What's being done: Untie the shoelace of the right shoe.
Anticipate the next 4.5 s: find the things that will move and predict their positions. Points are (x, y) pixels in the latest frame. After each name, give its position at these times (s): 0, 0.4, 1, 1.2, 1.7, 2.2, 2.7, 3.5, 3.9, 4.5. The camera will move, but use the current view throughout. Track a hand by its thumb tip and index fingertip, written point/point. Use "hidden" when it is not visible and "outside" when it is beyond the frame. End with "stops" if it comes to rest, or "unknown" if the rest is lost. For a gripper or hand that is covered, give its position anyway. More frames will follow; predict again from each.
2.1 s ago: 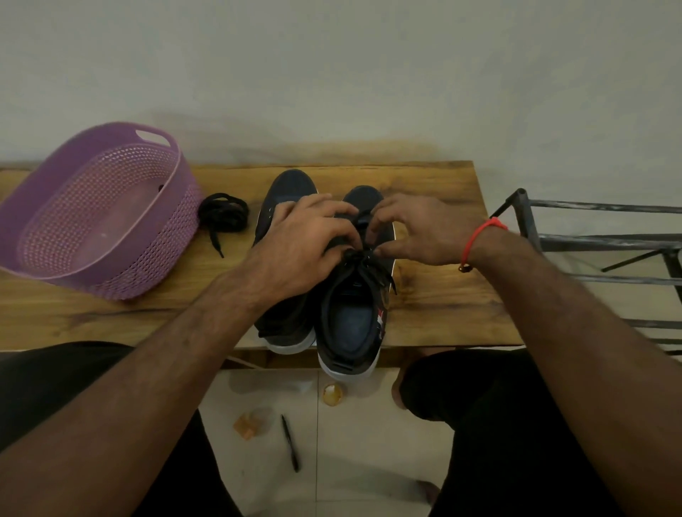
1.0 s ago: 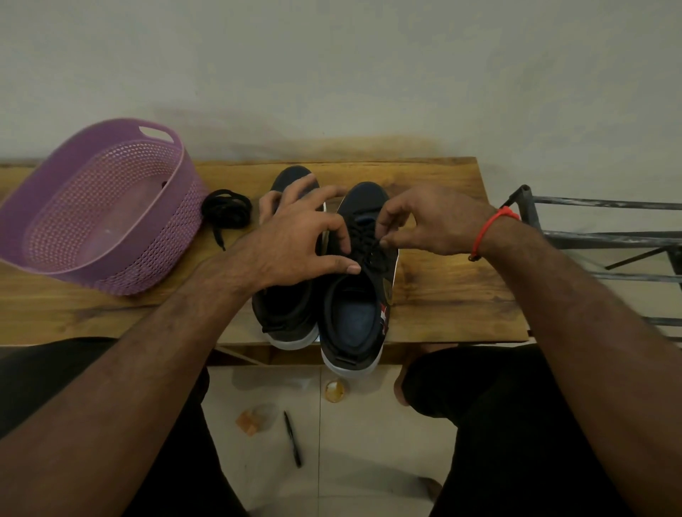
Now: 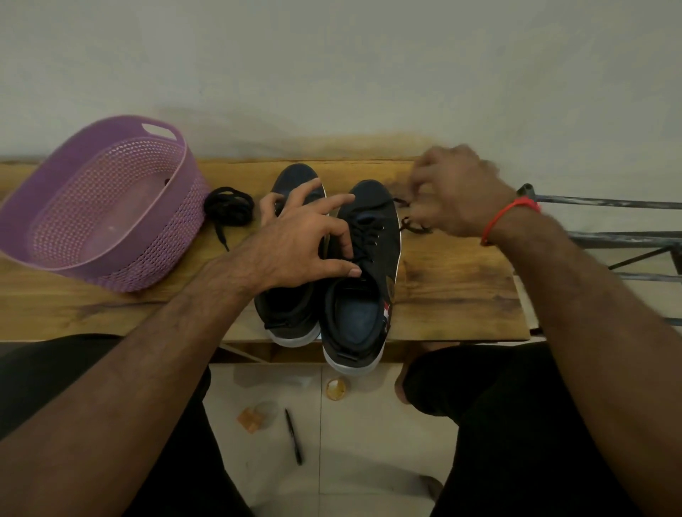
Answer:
black shoelace: (382, 228) (364, 250) (366, 249) (364, 247) (365, 249) (363, 244) (367, 238) (368, 235) (367, 231) (367, 210)
left hand: (359, 274)/(349, 258) (356, 250)/(356, 236) (363, 251)/(361, 246) (360, 248)/(360, 247) (354, 250)/(350, 248) (359, 251)/(356, 243) (358, 238)/(357, 231) (363, 243)/(360, 236) (362, 240)/(362, 238) (327, 174)/(360, 207)
right hand: (407, 210)/(408, 205) (363, 260)/(368, 242) (365, 257)/(369, 248) (362, 254)/(368, 249) (369, 256)/(373, 250) (365, 248)/(367, 246) (372, 240)/(374, 243) (371, 240)/(374, 240) (369, 236)/(371, 235) (389, 184)/(397, 197)

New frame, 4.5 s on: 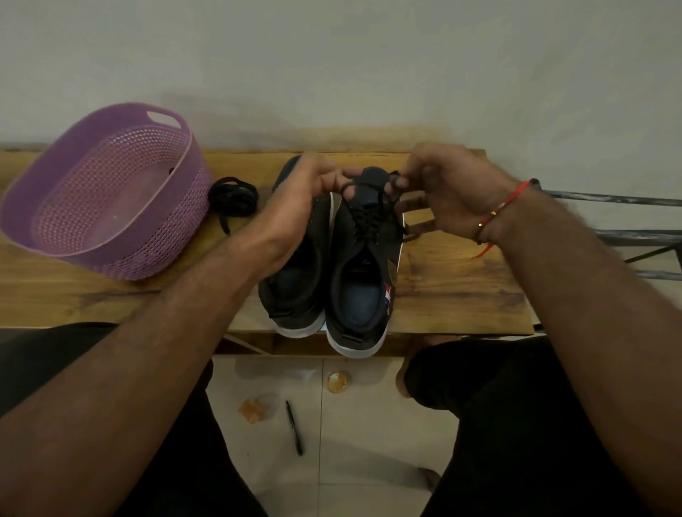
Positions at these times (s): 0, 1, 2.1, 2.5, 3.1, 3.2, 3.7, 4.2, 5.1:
black shoelace: (373, 200) (366, 226) (371, 220) (365, 209) (376, 204) (377, 193) (367, 220) stops
left hand: (334, 163)/(366, 197) (363, 244)/(361, 235) (362, 237)/(362, 236) (360, 203)/(369, 203) (314, 136)/(353, 217) (278, 122)/(334, 191) (287, 119)/(242, 142) (378, 251)/(329, 150) (344, 240)/(332, 157)
right hand: (396, 174)/(404, 187) (364, 243)/(367, 237) (375, 224)/(375, 231) (365, 197)/(362, 231) (424, 109)/(409, 194) (463, 92)/(439, 166) (442, 137)/(481, 128) (366, 249)/(366, 170) (395, 240)/(383, 169)

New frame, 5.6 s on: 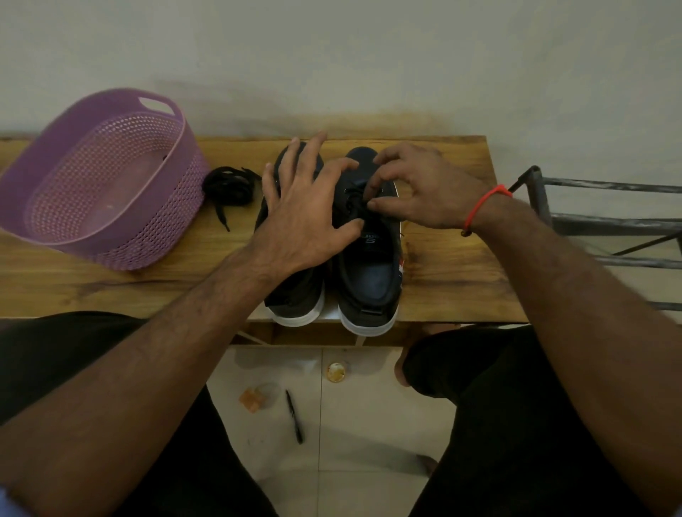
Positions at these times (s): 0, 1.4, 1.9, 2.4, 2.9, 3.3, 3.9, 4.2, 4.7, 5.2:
black shoelace: (362, 200) (369, 196) (379, 199) (371, 198) (358, 198) (368, 194) (365, 196) (369, 196) (377, 190) (376, 192)
left hand: (361, 223)/(352, 163) (353, 181)/(348, 179) (375, 222)/(367, 215) (355, 194)/(336, 144) (354, 216)/(348, 154) (351, 217)/(346, 148) stops
right hand: (367, 205)/(363, 199) (380, 210)/(388, 204) (381, 212)/(388, 205) (382, 213)/(382, 192) (355, 214)/(354, 209) (383, 204)/(391, 180) (375, 208)/(378, 183) (382, 198)/(383, 191) (397, 175)/(403, 168) (388, 164)/(399, 153)

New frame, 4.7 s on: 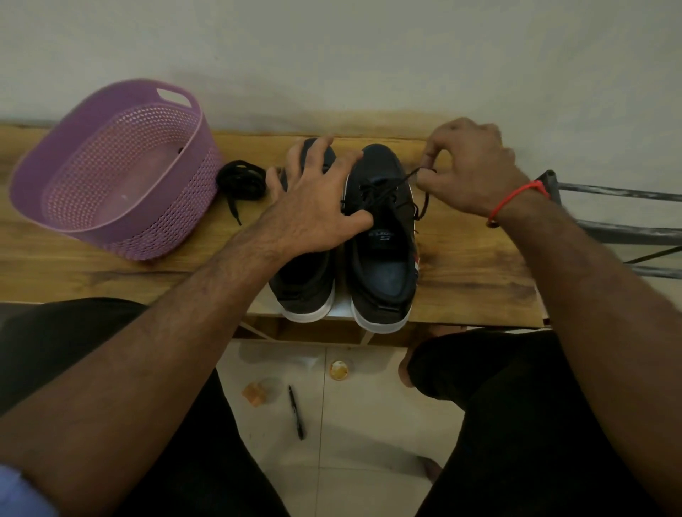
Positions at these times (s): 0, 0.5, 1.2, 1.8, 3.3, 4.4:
black shoelace: (392, 189) (392, 191) (383, 194) (376, 187) (352, 191) (367, 198)
left hand: (365, 214)/(359, 147) (366, 216)/(359, 148) (358, 219)/(385, 176) (342, 168)/(340, 164) (290, 157)/(276, 148) (360, 207)/(354, 212)
right hand: (413, 175)/(419, 167) (405, 164)/(416, 152) (395, 201)/(415, 209) (399, 206)/(412, 206) (395, 206)/(408, 205) (365, 209)/(371, 205)

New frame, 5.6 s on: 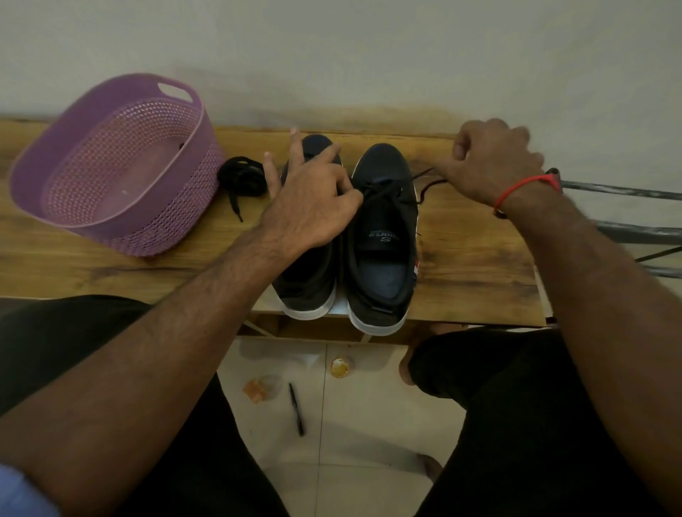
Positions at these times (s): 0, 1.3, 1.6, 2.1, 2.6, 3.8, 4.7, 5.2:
black sneaker with white sole: (382, 238) (380, 251) (382, 252) (380, 251) (383, 251) (383, 253) (382, 248) (377, 249)
black shoelace: (392, 189) (381, 201) (392, 203) (373, 199) (387, 200) (392, 206) (374, 195) (361, 197)
left hand: (352, 200)/(349, 211) (360, 209)/(339, 217) (388, 227)/(379, 206) (345, 184)/(332, 177) (370, 190)/(361, 186) (392, 224)/(382, 212) (352, 214)/(343, 204) (348, 207)/(346, 212)
right hand: (438, 155)/(452, 157) (395, 211)/(407, 218) (396, 211)/(406, 218) (396, 210)/(408, 217) (397, 207)/(408, 215) (397, 209)/(407, 215) (396, 209)/(381, 185) (370, 213)/(378, 204)

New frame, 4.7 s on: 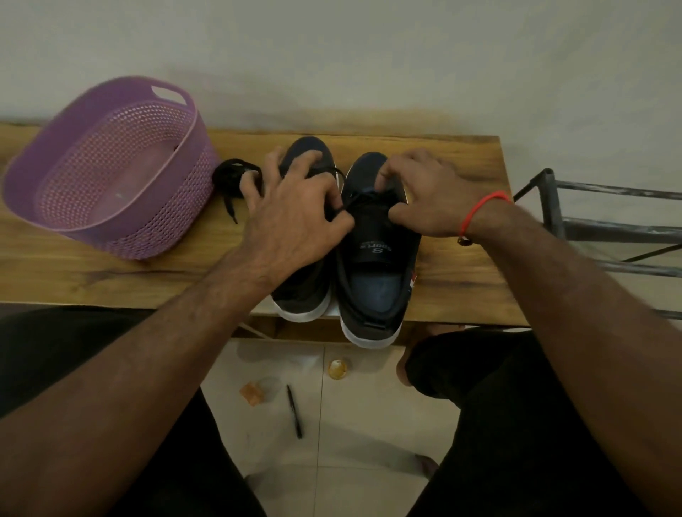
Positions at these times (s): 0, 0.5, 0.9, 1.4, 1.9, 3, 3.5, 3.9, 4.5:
black shoelace: (368, 197) (355, 199) (355, 200) (355, 201) (363, 198) (363, 198) (368, 203) (368, 203) (381, 202)
left hand: (346, 216)/(337, 206) (342, 209)/(340, 214) (340, 210)/(335, 218) (340, 210)/(336, 219) (341, 211)/(336, 220) (341, 211)/(336, 223) (337, 206)/(329, 223) (350, 210)/(357, 180) (380, 203)/(375, 193)
right hand: (390, 211)/(375, 187) (363, 215)/(372, 206) (352, 219)/(363, 199) (352, 220)/(358, 214) (360, 210)/(371, 187) (369, 200)/(376, 198) (363, 201)/(404, 209) (386, 200)/(405, 210) (386, 200)/(401, 209)

